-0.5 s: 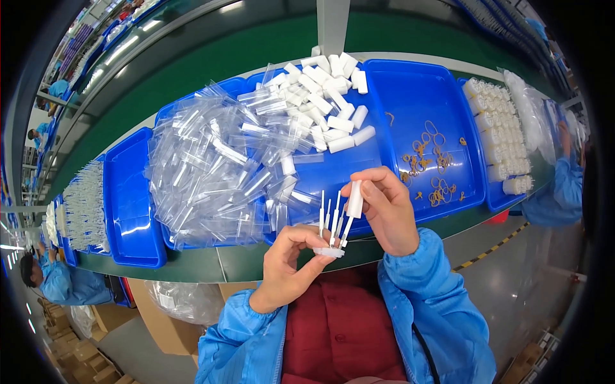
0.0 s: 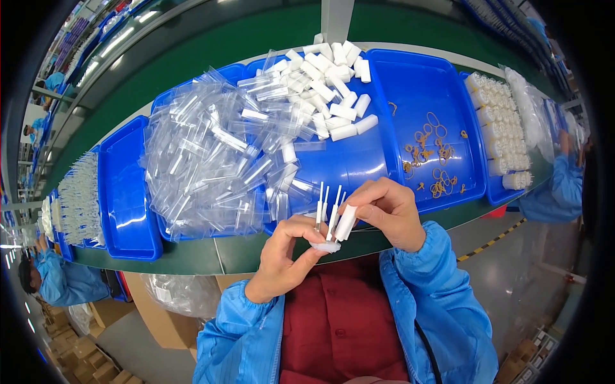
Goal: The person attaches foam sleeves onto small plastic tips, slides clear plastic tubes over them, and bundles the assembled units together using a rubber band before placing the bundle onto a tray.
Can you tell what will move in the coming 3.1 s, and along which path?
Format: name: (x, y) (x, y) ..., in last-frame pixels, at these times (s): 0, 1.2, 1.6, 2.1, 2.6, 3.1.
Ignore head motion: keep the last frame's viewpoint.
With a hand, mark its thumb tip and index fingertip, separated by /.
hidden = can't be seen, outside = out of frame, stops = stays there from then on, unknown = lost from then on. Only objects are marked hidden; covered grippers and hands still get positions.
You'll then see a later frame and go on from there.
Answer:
plastic base with thin white tips: (327, 235) (336, 217) (345, 221) (340, 225) (325, 216) (330, 216)
white foam sleeve: (346, 223) (347, 209) (355, 212) (355, 216) (339, 206) (344, 208)
white foam sleeve: (366, 124) hidden (367, 162) (361, 182) (330, 204) (335, 207)
white foam sleeve: (343, 132) (343, 132) (343, 132) (343, 132) (343, 132) (355, 164)
left hand: (326, 249)/(318, 235) (334, 234)/(337, 217) (341, 237)/(346, 222) (337, 239)/(343, 224) (324, 231)/(318, 216) (328, 231)/(329, 213)
right hand: (360, 205)/(354, 197) (378, 170)/(365, 155) (383, 158)/(369, 139) (372, 173)/(365, 160) (350, 173)/(346, 159) (355, 175)/(351, 151)

